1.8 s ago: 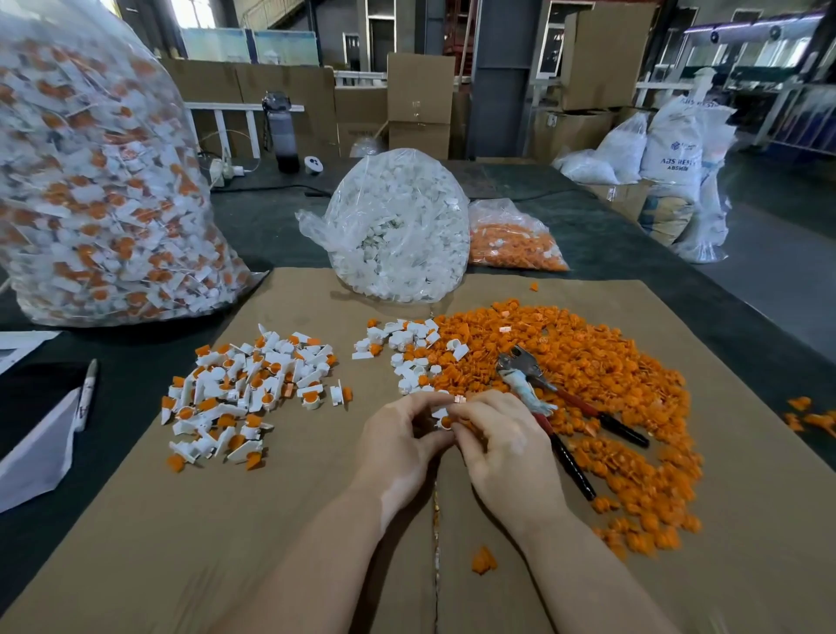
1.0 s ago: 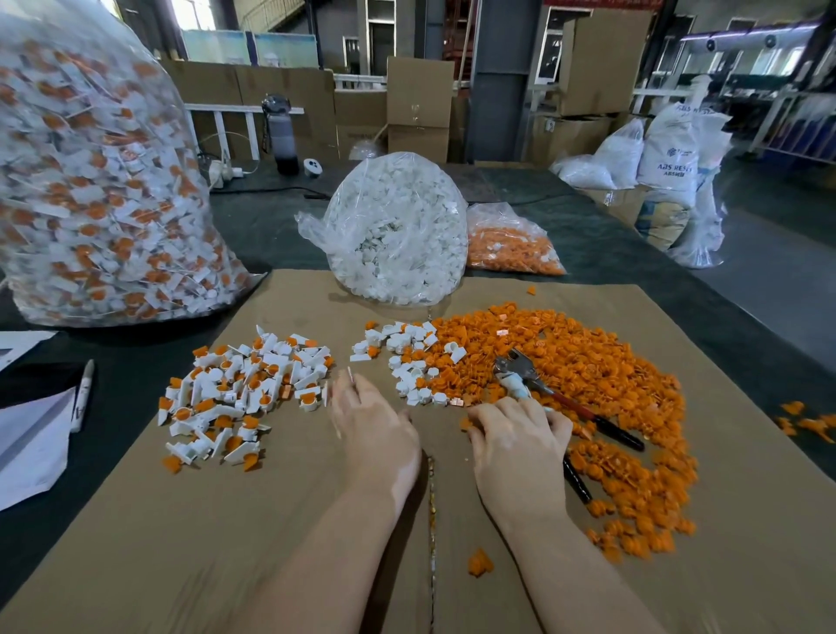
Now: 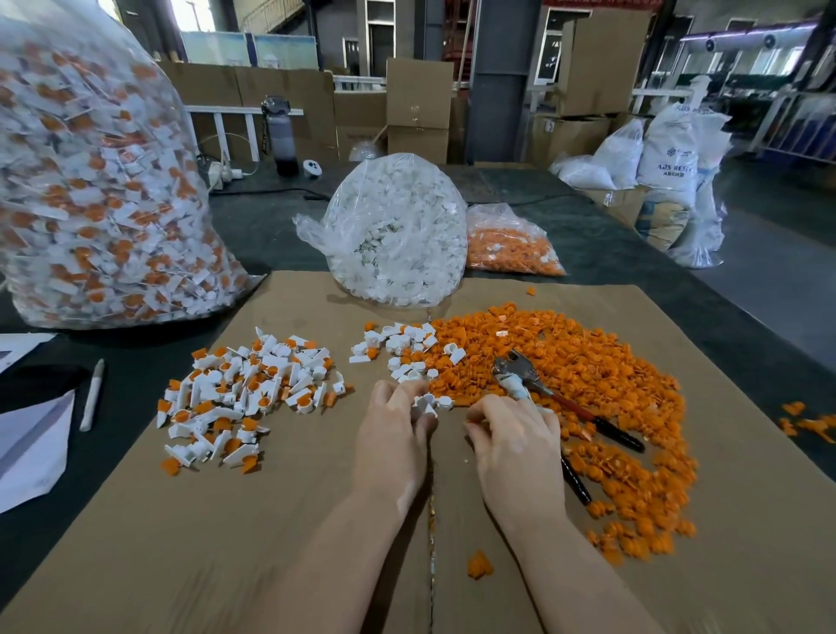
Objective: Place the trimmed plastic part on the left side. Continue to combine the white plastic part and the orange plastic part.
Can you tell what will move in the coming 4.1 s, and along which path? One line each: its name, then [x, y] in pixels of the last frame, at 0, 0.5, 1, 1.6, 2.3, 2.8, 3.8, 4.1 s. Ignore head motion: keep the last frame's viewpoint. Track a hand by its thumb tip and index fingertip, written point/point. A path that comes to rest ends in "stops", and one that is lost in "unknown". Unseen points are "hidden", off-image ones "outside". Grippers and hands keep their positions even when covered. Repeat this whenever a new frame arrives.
pliers with red and black handles: [538, 396] [538, 396] [538, 396] [538, 396] [538, 396] [538, 396] [482, 400] [469, 414]
small white plastic part: [423, 405] [426, 406] [428, 405] [446, 416] [437, 414] [438, 404] [419, 385] [416, 385]
small orange plastic part: hidden [465, 414] [458, 413] [452, 416] [445, 419] [447, 412] [428, 393] [426, 392]
left hand: [430, 404]/[429, 374] [428, 406]/[434, 386] [421, 398]/[438, 385] [446, 418]/[449, 416] [434, 411]/[445, 406] [442, 407]/[440, 404] [428, 386]/[430, 386] [422, 386]/[426, 386]
right hand: [472, 429]/[474, 427] [473, 420]/[471, 417] [460, 418]/[468, 424] [458, 432]/[472, 440] [451, 423]/[443, 399] [457, 414]/[465, 386] [471, 391]/[484, 422] [462, 406]/[468, 438]

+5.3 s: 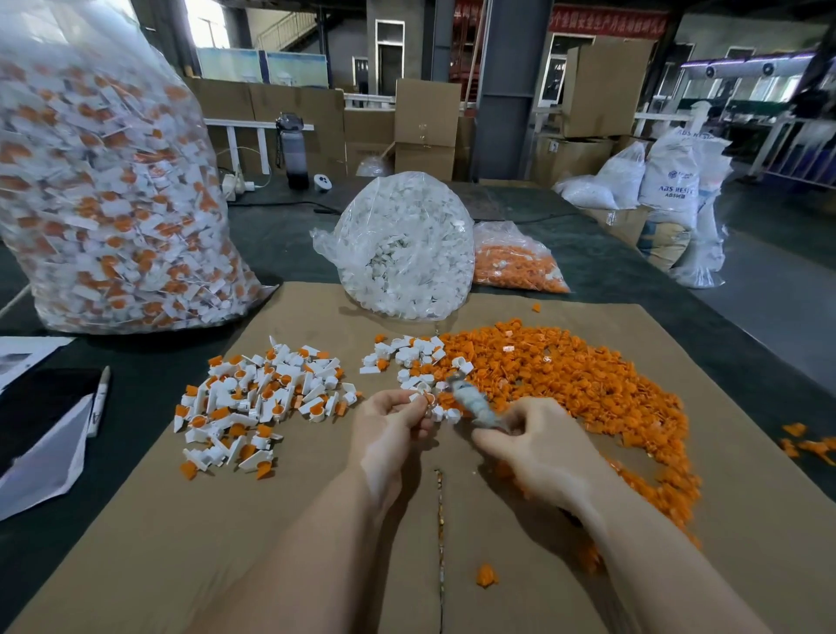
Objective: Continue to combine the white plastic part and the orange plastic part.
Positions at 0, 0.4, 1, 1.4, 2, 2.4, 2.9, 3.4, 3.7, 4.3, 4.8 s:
pliers with red and black handles: [494, 421] [563, 415] stops
small white plastic part: [421, 397] [442, 409] [451, 421] [450, 424] [388, 414] [349, 408] stops
small orange plastic part: [428, 400] hidden hidden hidden hidden [359, 413] stops
small white plastic part: hidden hidden hidden hidden hidden [434, 414] [436, 417] [453, 430] [458, 424] [450, 416] [461, 423]
small orange plastic part: hidden hidden hidden hidden hidden hidden hidden hidden [486, 424] [458, 425] [464, 432]
left hand: [426, 398]/[426, 397] [434, 403]/[444, 390] [459, 443]/[462, 406] [464, 437]/[460, 400] [396, 420]/[355, 377] [429, 412]/[432, 387] [444, 415]/[446, 386] [451, 418]/[453, 403] [458, 419]/[459, 414] [444, 419]/[453, 408] [459, 422]/[467, 422]
right hand: [468, 424]/[495, 427] [532, 413]/[572, 411] [461, 436]/[458, 432] [461, 436]/[462, 433] [513, 438]/[501, 419] [487, 452]/[498, 444] [485, 445]/[479, 429] [485, 432]/[480, 422] [488, 429]/[481, 410] [462, 433]/[467, 438] [464, 435]/[477, 451]

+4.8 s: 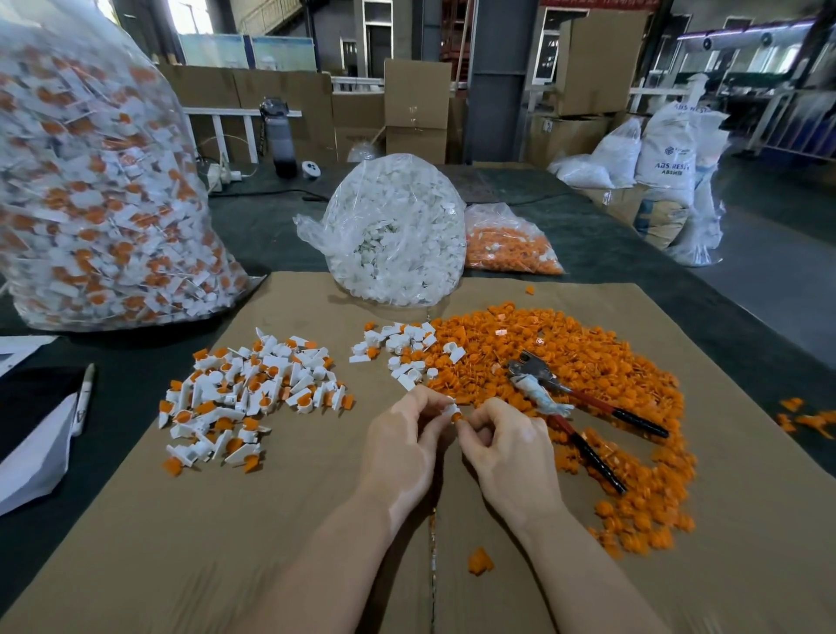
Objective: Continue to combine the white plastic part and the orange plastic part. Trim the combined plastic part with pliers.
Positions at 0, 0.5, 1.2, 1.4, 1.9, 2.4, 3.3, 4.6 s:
pliers with red and black handles: [554, 399] [554, 399] [554, 399] [554, 399] [554, 399] [555, 401] [473, 411] [470, 413]
small white plastic part: [452, 409] [455, 412] [444, 405] [443, 407] [444, 404] [434, 394] [416, 382] [411, 383]
small orange plastic part: [456, 418] [459, 420] [450, 414] [451, 415] [454, 411] [448, 399] hidden hidden
left hand: [450, 408]/[458, 408] [449, 413]/[462, 406] [437, 409]/[443, 394] [440, 412]/[450, 396] [450, 404]/[449, 397] [441, 394]/[438, 384] [425, 385]/[423, 377] [418, 386]/[416, 377]
right hand: [456, 421]/[469, 437] [459, 423]/[470, 441] [461, 416]/[458, 399] [453, 419]/[449, 394] [456, 416]/[455, 392] [545, 411]/[577, 401] [459, 410]/[475, 446] [445, 398]/[465, 443]

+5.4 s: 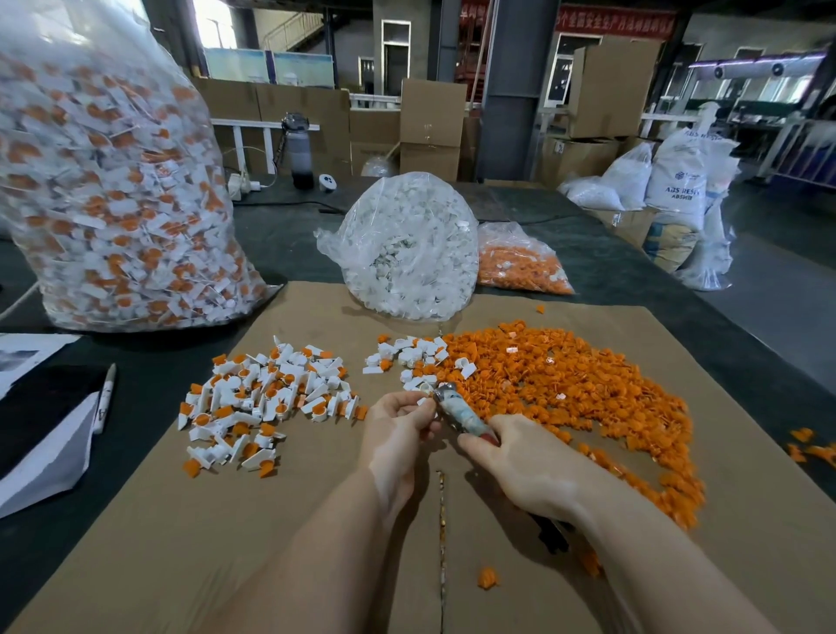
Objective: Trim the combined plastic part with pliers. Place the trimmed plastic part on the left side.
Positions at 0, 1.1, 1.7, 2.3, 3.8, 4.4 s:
pliers with red and black handles: [483, 433] [555, 414] stops
small white plastic part: [426, 401] [450, 419] [460, 424] [387, 388] [359, 381] [359, 381]
left hand: [432, 404]/[428, 394] [442, 412]/[463, 397] [467, 434]/[469, 405] [424, 415]/[392, 376] [460, 416]/[462, 403] [460, 423]/[471, 391]
right hand: [454, 427]/[470, 449] [466, 442]/[457, 425] [470, 438]/[469, 432] [505, 435]/[500, 424] [492, 453]/[491, 442] [485, 440]/[488, 435]

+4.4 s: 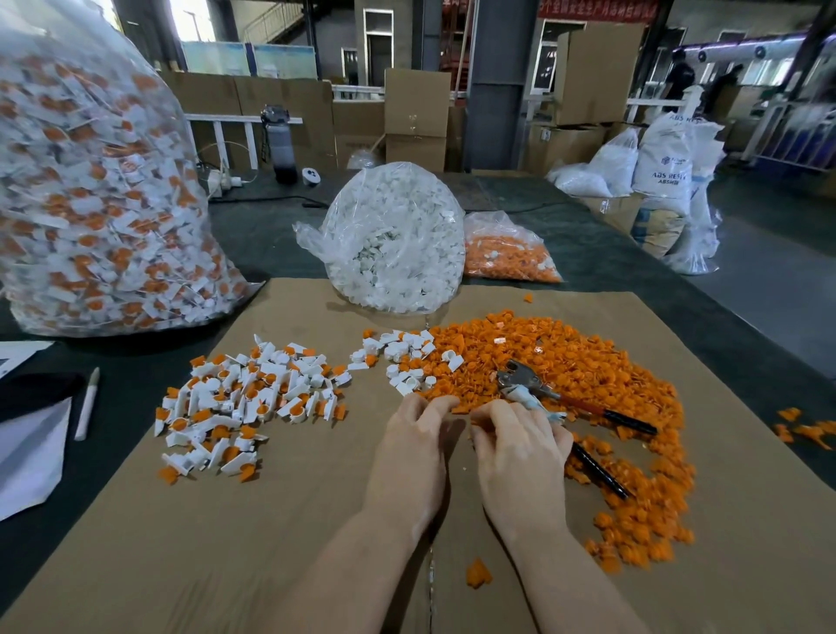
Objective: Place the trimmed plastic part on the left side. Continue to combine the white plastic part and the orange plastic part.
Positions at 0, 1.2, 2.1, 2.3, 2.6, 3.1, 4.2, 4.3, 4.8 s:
pliers with red and black handles: [543, 404] [543, 404] [543, 404] [543, 404] [543, 404] [542, 405] [473, 421] [472, 422] [466, 426]
small white plastic part: hidden [438, 410] [437, 414] [438, 416] [438, 415] [431, 411] [411, 395] stops
small orange plastic part: hidden [448, 422] [448, 421] [448, 423] [450, 422] [444, 416] [422, 401] hidden hidden
left hand: [448, 417]/[458, 385] [435, 410]/[439, 411] [439, 418]/[446, 402] [441, 420]/[449, 408] [445, 418]/[449, 410] [435, 412]/[437, 403] [419, 396]/[419, 389] [418, 394]/[418, 387] [413, 391]/[413, 385]
right hand: [474, 433]/[477, 428] [457, 428]/[465, 432] [449, 429]/[445, 397] [452, 427]/[445, 406] [451, 428]/[444, 408] [514, 402]/[536, 373] [455, 423]/[467, 448] [456, 423]/[467, 448] [453, 431]/[453, 448]

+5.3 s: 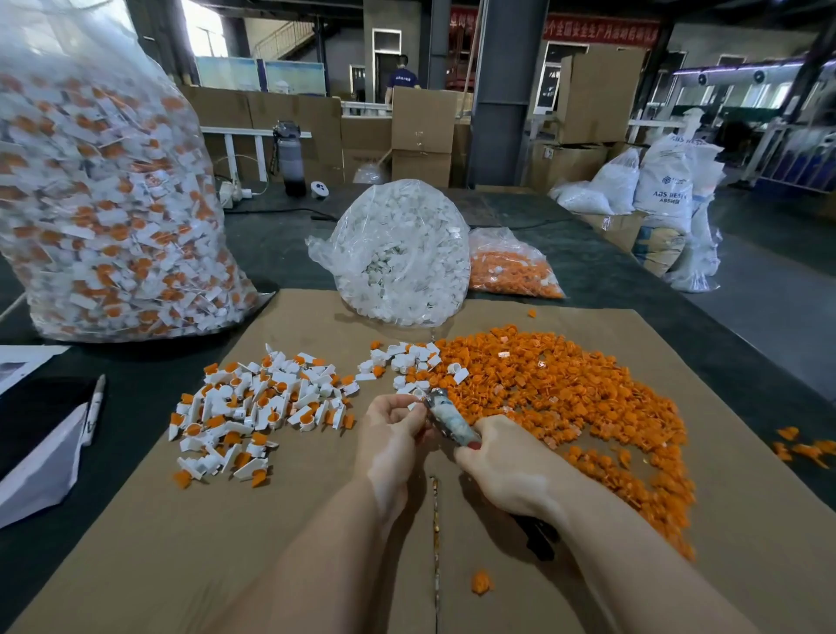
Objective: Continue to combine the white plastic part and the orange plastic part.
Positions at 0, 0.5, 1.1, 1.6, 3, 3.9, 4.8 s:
pliers with red and black handles: [472, 442] [546, 422] stops
small white plastic part: [417, 407] [438, 415] [449, 427] hidden hidden hidden hidden
bunch of white plastic parts: [402, 361] [402, 361] [402, 361] [402, 361] [411, 360] [450, 411] [434, 430]
stubby orange plastic piece: [481, 582] [481, 582] [481, 582] [481, 582] [481, 582] [481, 582] [480, 557]
left hand: [421, 402]/[421, 397] [429, 408]/[443, 392] [449, 439]/[457, 408] [384, 402]/[387, 385] [410, 359]/[385, 336] [455, 413]/[459, 387] [489, 530]/[484, 528]
right hand: [448, 439]/[458, 446] [510, 423]/[553, 411] [460, 440]/[457, 439] [474, 432]/[470, 432] [487, 444]/[481, 421] [497, 431]/[488, 423] [508, 423]/[490, 409]

